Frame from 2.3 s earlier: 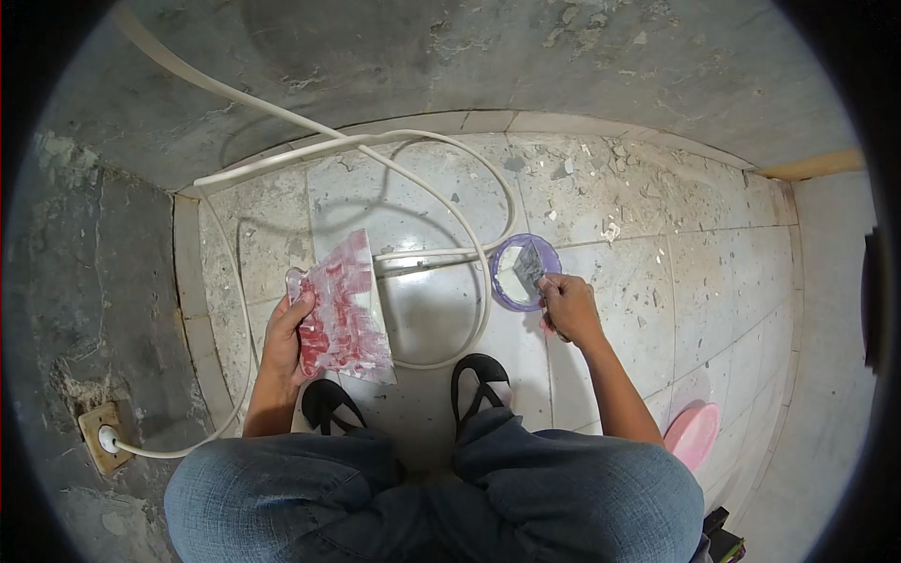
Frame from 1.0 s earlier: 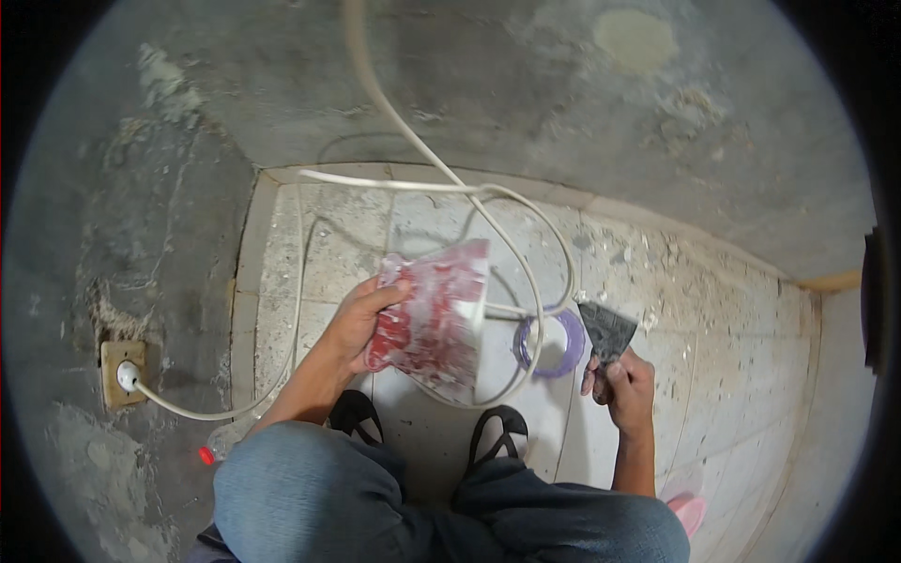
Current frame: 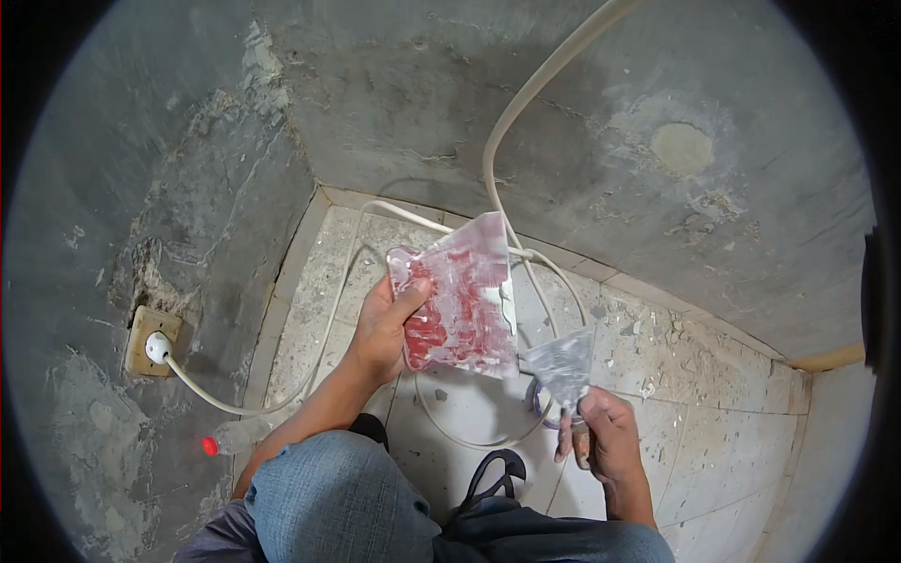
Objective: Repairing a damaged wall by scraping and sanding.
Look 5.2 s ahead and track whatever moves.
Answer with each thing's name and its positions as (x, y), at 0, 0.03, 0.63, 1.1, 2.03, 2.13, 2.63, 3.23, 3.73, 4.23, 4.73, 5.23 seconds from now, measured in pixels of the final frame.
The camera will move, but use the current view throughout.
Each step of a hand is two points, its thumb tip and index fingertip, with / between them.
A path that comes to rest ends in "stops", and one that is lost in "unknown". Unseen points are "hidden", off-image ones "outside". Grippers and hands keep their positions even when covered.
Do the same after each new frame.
wide red plastic scraper: (460, 300) (459, 296) (464, 313) (400, 295) (362, 285) (365, 286) (373, 288) (358, 294) (361, 298) (345, 287) (320, 258) (330, 275)
metal putty knife with wooden handle: (566, 384) (560, 385) (521, 359) (483, 329) (303, 52) (301, 56) (319, 54) (299, 62) (301, 59) (308, 75) (357, 220) (440, 253)
left hand: (434, 284)/(448, 273) (430, 284)/(444, 271) (430, 328)/(440, 305) (377, 327)/(385, 303) (342, 291)/(353, 292) (345, 290)/(357, 292) (354, 293)/(365, 295) (337, 294)/(348, 296) (340, 302)/(350, 299) (320, 287)/(329, 281) (287, 252)/(299, 240) (293, 263)/(306, 248)
right hand: (589, 400)/(568, 411) (583, 400)/(562, 410) (543, 368)/(528, 384) (514, 330)/(506, 368) (331, 57)/(308, 40) (341, 60)/(307, 44) (359, 67)/(326, 51) (335, 76)/(313, 59) (339, 74)/(320, 58) (351, 75)/(315, 65) (407, 234)/(346, 213) (499, 265)/(431, 250)

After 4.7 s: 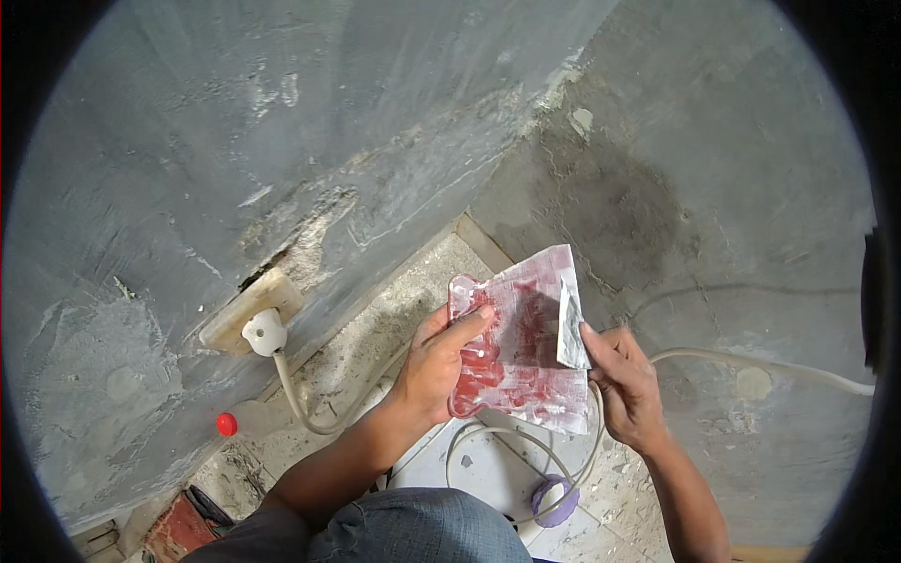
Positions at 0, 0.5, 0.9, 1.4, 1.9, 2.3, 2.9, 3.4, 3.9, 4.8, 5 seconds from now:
wide red plastic scraper: (518, 341) (506, 354) (507, 322) (526, 339) (530, 345) (494, 352) (494, 353) (488, 352) (484, 354) (484, 360) (485, 363)
metal putty knife with wooden handle: (574, 334) (588, 380) (590, 400) (575, 378) (585, 367) (620, 267) (619, 131) (602, 117) (596, 109) (618, 135) (584, 114)
left hand: (485, 311)/(497, 303) (478, 321)/(490, 309) (476, 320)/(480, 306) (504, 363)/(505, 346) (494, 370)/(513, 348) (478, 357)/(478, 345) (474, 351)/(475, 350) (469, 347)/(470, 349) (464, 348)/(465, 348) (465, 350)/(467, 352) (467, 353)/(470, 354)
right hand: (601, 369)/(582, 331) (616, 408)/(594, 381) (605, 441)/(604, 404) (582, 429)/(587, 385) (608, 406)/(603, 370) (647, 313)/(647, 276) (641, 163)/(632, 110) (640, 144)/(622, 101) (626, 150)/(612, 103) (644, 176)/(628, 130) (619, 162)/(604, 118)

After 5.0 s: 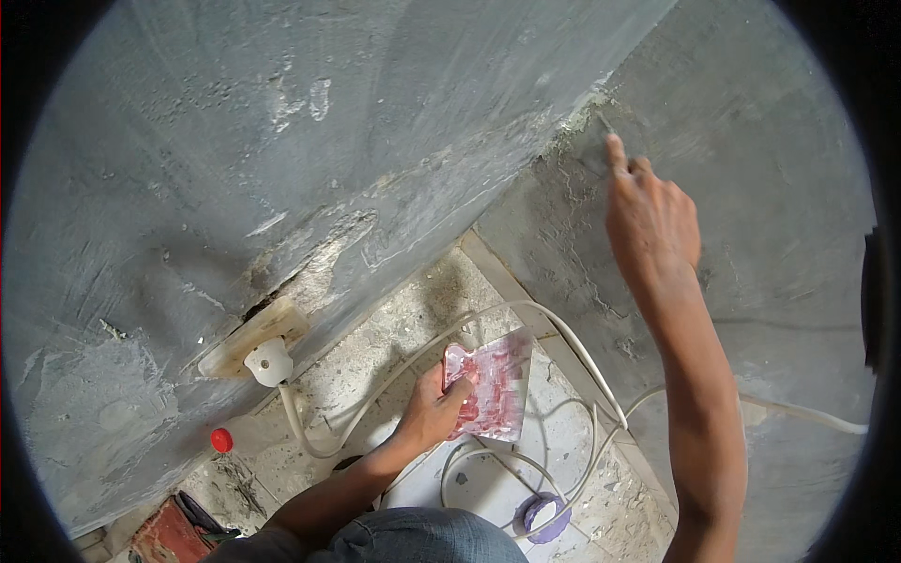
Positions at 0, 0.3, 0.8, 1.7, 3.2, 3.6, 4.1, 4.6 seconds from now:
metal putty knife with wooden handle: (608, 141) (629, 164) (633, 169) (615, 151) (629, 160) (635, 152) (628, 141) (617, 176)
left hand: (472, 375)/(473, 376) (468, 374)/(469, 376) (469, 375)/(471, 377) (473, 379)/(475, 378) (463, 374)/(468, 367) (460, 374)/(465, 367) (459, 373)/(462, 366) (451, 372)/(455, 364)
right hand: (640, 193)/(627, 145) (652, 204)/(640, 157) (661, 219)/(650, 166) (652, 192)/(630, 142) (634, 213)/(634, 167) (635, 195)/(638, 153) (635, 187)/(633, 141) (626, 207)/(633, 176)

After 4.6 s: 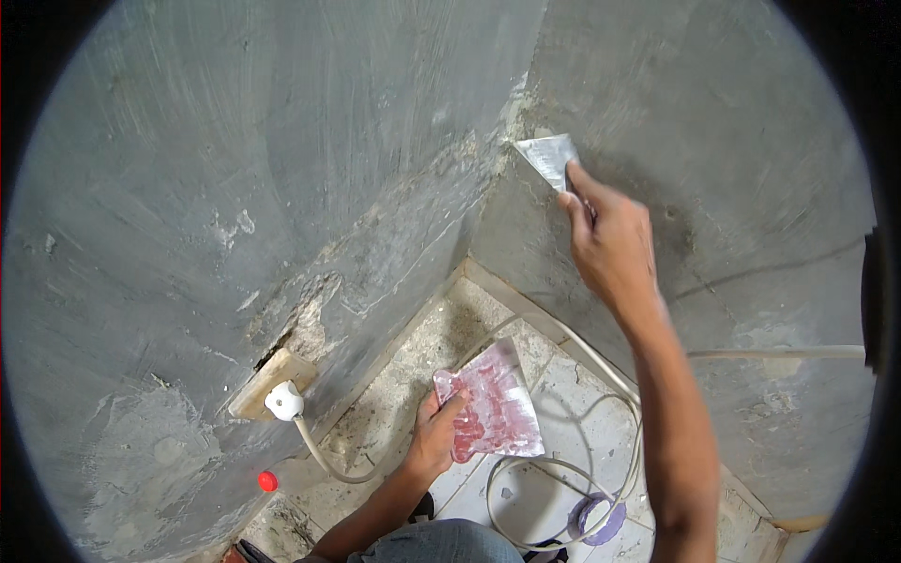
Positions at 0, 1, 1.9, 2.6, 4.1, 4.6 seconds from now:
metal putty knife with wooden handle: (559, 172) (557, 148) (506, 157) (548, 145) (547, 168) (538, 167)
right hand: (575, 198)/(577, 165) (555, 138)/(545, 145) (504, 150)/(490, 160) (547, 138)/(539, 137) (549, 166)/(542, 163) (541, 171)/(529, 168)

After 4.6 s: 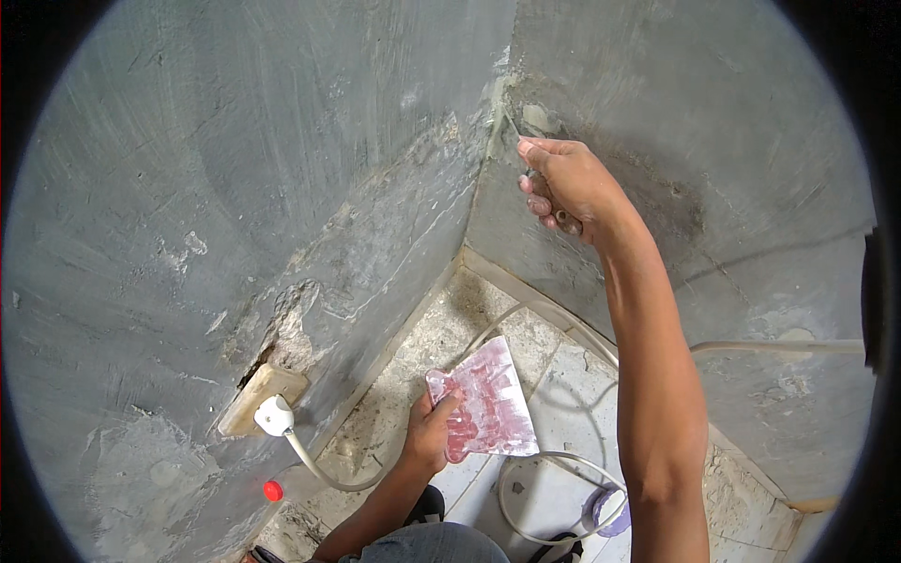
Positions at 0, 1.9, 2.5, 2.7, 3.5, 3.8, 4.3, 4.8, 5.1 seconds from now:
wide red plastic scraper: (484, 401) (472, 403) (456, 364) (462, 371) (489, 384) (475, 357) (470, 386) (464, 389) (462, 388)
metal putty knife with wooden handle: (525, 148) (536, 403) (555, 432) (547, 417) (566, 401) (577, 350) (535, 193) (515, 160) (492, 149)
left hand: (458, 393)/(462, 383) (438, 384)/(446, 371) (423, 376)/(426, 359) (435, 389)/(443, 376) (458, 415)/(481, 393) (455, 399)/(461, 379) (450, 387)/(453, 388) (443, 385)/(448, 388) (441, 384)/(446, 388)
right hand: (528, 152)/(516, 150) (574, 409)/(535, 403) (579, 433)/(552, 432) (563, 422)/(538, 424) (583, 393)/(562, 401) (598, 345)/(575, 361) (548, 198)/(527, 196) (513, 163)/(514, 153) (483, 154)/(493, 145)

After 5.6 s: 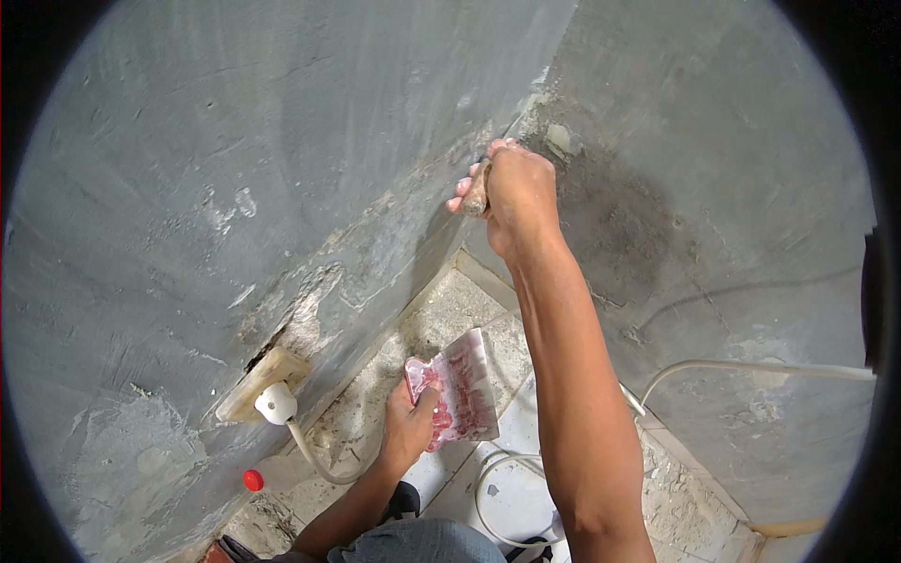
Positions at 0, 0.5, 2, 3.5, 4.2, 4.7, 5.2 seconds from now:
wide red plastic scraper: (456, 390) (452, 391) (455, 396) (460, 401) (525, 452) (516, 440) (537, 438)
metal putty knife with wooden handle: (496, 152) (525, 169) (498, 151) (539, 207) (570, 455) (613, 501) (564, 501)
left hand: (435, 383)/(438, 388) (430, 383)/(433, 385) (436, 391)/(438, 390) (439, 393)/(442, 394) (511, 426)/(512, 425) (503, 421)/(501, 414) (520, 438)/(521, 428)
right hand: (499, 149)/(492, 148) (527, 170)/(526, 162) (503, 148)/(482, 150) (577, 215)/(549, 194) (597, 473)/(581, 451) (621, 517)/(612, 505) (573, 509)/(559, 511)

